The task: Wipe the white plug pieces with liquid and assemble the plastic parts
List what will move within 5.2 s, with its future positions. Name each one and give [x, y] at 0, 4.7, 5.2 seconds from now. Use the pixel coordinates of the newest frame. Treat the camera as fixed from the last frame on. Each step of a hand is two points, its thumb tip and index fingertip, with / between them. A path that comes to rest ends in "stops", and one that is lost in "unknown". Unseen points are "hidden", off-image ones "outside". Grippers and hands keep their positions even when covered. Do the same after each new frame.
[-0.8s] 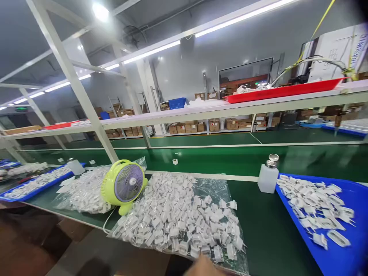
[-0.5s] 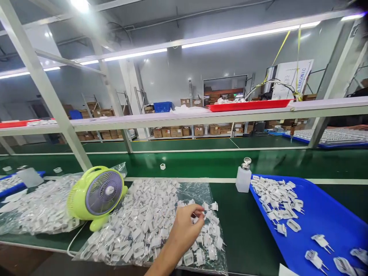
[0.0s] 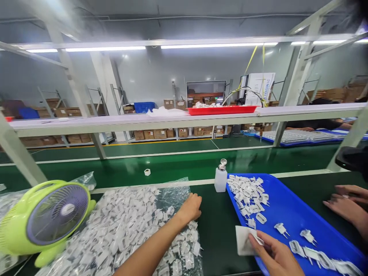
white pump bottle with metal cap: [221, 179] [218, 172] [226, 173]
white wiping cloth: hidden [251, 195] [247, 186]
left hand: [207, 208]/[205, 200] [224, 173]/[219, 169] [230, 176]/[234, 167]

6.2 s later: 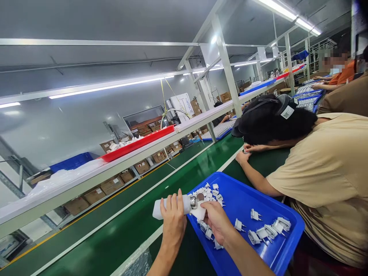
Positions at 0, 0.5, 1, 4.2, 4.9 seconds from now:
white pump bottle with metal cap: [173, 206] [174, 216] [177, 216] [180, 210] [180, 210]
white wiping cloth: [199, 212] [195, 207] [182, 210] hidden hidden
left hand: [176, 207]/[180, 191] [176, 216]/[178, 201] [180, 219]/[173, 208] outside outside
right hand: [198, 197]/[196, 202] [190, 207]/[190, 215] [182, 214]/[178, 212] unknown

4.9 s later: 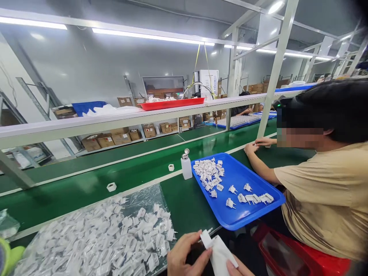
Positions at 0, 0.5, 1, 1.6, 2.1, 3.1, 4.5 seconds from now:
white wiping cloth: hidden [200, 221] [196, 230] [196, 223] [197, 226] stops
white plastic plug piece: [206, 238] [193, 225] [192, 224] [191, 226] stops
left hand: [206, 247]/[203, 234] [190, 232]/[194, 221] [191, 229]/[194, 223] [186, 233]/[195, 221] [189, 231]/[195, 221] [189, 229]/[195, 221] [189, 232]/[192, 223]

